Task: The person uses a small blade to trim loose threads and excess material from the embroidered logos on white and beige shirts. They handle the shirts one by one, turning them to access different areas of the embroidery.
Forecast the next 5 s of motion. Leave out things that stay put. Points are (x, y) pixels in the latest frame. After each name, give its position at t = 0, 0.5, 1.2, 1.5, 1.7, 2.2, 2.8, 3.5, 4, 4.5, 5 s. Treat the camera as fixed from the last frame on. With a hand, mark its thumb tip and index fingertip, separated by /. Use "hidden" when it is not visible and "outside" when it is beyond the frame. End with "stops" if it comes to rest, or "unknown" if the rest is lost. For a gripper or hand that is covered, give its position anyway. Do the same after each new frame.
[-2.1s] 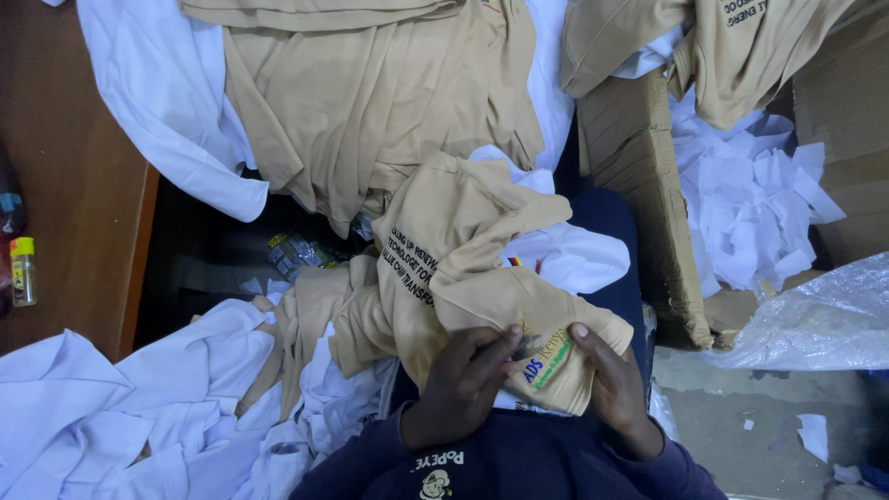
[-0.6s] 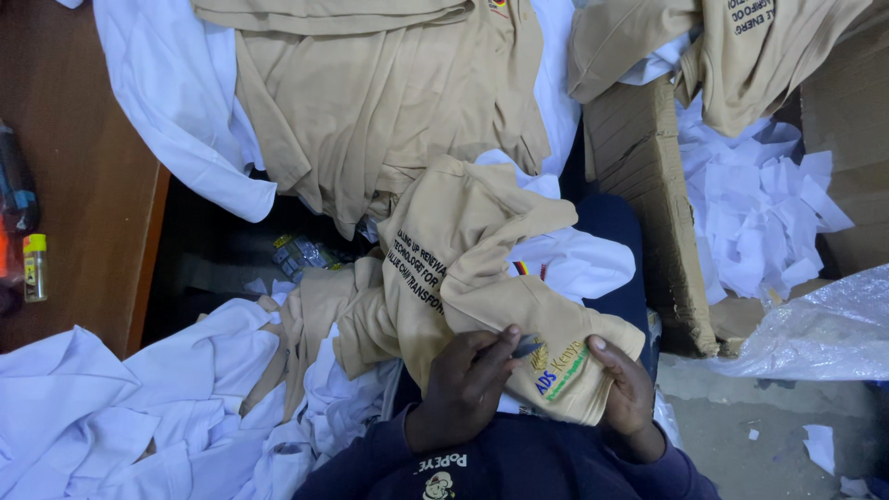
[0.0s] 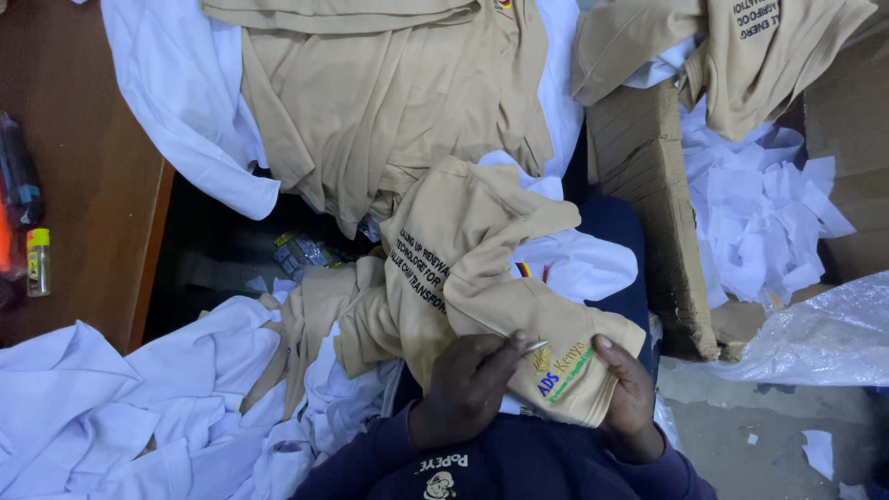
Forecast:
left hand: (519, 355)/(522, 335) (512, 347)/(516, 326) (519, 357)/(519, 328) (517, 357)/(519, 329) (518, 358)/(522, 329) (514, 357)/(517, 328) (517, 354)/(519, 330) (528, 370)/(532, 335) (539, 372)/(541, 340) (527, 367)/(530, 339) (526, 364)/(532, 340)

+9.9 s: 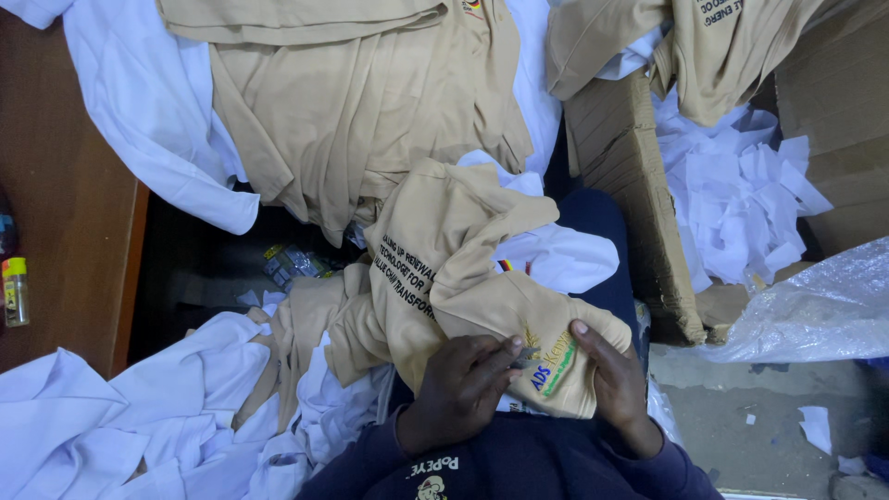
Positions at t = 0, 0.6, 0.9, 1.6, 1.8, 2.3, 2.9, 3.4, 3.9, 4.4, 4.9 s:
small metal thread snips: (513, 360) (509, 356) (514, 355) (515, 357) (520, 358) (514, 358) (511, 357) (515, 358) (517, 356) (513, 357) (497, 346)
left hand: (516, 372)/(519, 341) (512, 364)/(516, 339) (510, 360)/(519, 337) (517, 368)/(523, 338) (520, 369)/(525, 339) (513, 367)/(522, 342) (514, 367)/(518, 341) (515, 365)/(521, 341) (517, 369)/(525, 343) (514, 366)/(518, 339) (501, 356)/(505, 328)
right hand: (577, 331)/(564, 309) (576, 325)/(560, 310) (576, 328)/(560, 311) (576, 319)/(559, 301) (574, 319)/(557, 301) (570, 325)/(555, 306) (572, 326)/(560, 303) (570, 328)/(559, 308) (568, 328)/(559, 306) (567, 330)/(555, 307) (587, 315)/(563, 306)

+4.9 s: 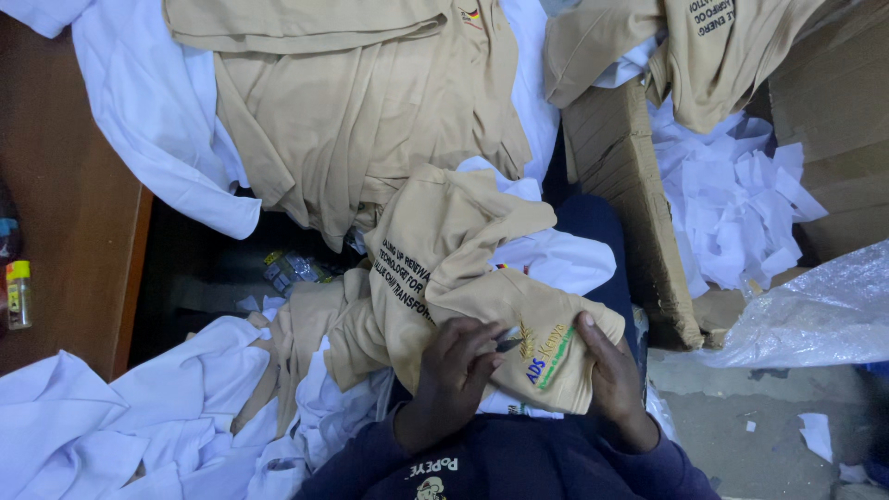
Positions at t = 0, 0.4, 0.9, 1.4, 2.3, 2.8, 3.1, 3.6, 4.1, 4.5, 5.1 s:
small metal thread snips: (495, 347) (484, 346) (438, 342) (519, 349) (512, 355) (512, 355) (512, 356) (511, 355) (509, 360) stops
left hand: (498, 357)/(502, 330) (505, 353)/(529, 325) (458, 325)/(462, 287) (517, 361)/(528, 325) (518, 368)/(518, 332) (521, 368)/(520, 333) (518, 364)/(521, 335) (515, 361)/(520, 334) (515, 372)/(515, 337) (515, 372)/(518, 337) (521, 368)/(527, 350)
right hand: (584, 318)/(560, 309) (595, 314)/(569, 319) (605, 313)/(575, 312) (584, 325)/(562, 297) (591, 324)/(552, 308) (585, 327)/(544, 314) (586, 329)/(547, 312) (584, 332)/(549, 316) (589, 326)/(550, 315) (589, 326)/(545, 316) (577, 327)/(556, 317)

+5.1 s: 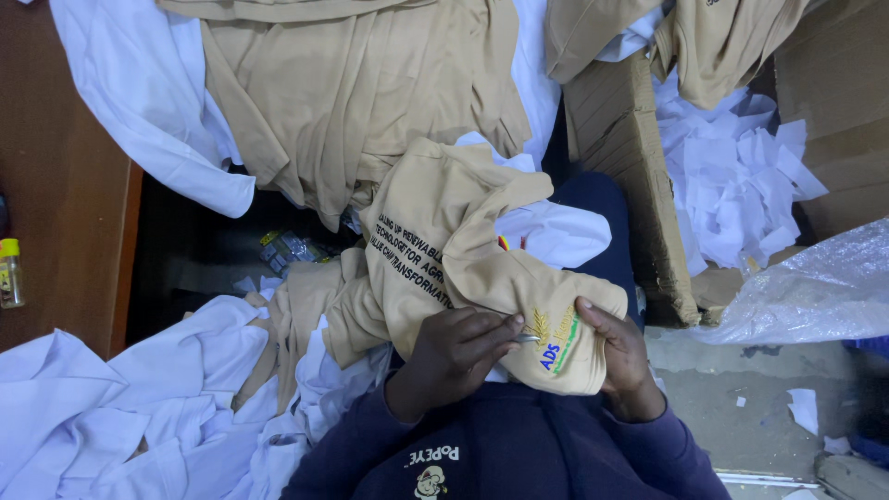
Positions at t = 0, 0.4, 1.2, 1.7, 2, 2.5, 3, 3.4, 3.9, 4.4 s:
small metal thread snips: (514, 337) (508, 336) (513, 335) (449, 330) (442, 311) (536, 432) (499, 381) (516, 369) (517, 354) (491, 318)
left hand: (520, 344)/(527, 326) (512, 341)/(519, 317) (524, 358)/(522, 315) (477, 319)/(481, 279) (465, 296)/(465, 257) (548, 432)/(554, 433) (512, 368)/(541, 338) (548, 382)/(542, 377) (541, 358)/(527, 357) (512, 352)/(502, 287)
right hand: (576, 305)/(555, 295) (578, 303)/(557, 294) (578, 321)/(558, 300) (580, 304)/(558, 298) (588, 313)/(569, 283) (608, 329)/(585, 293) (570, 354)/(562, 299) (565, 355)/(567, 294) (556, 340)/(545, 318) (566, 334)/(573, 284)

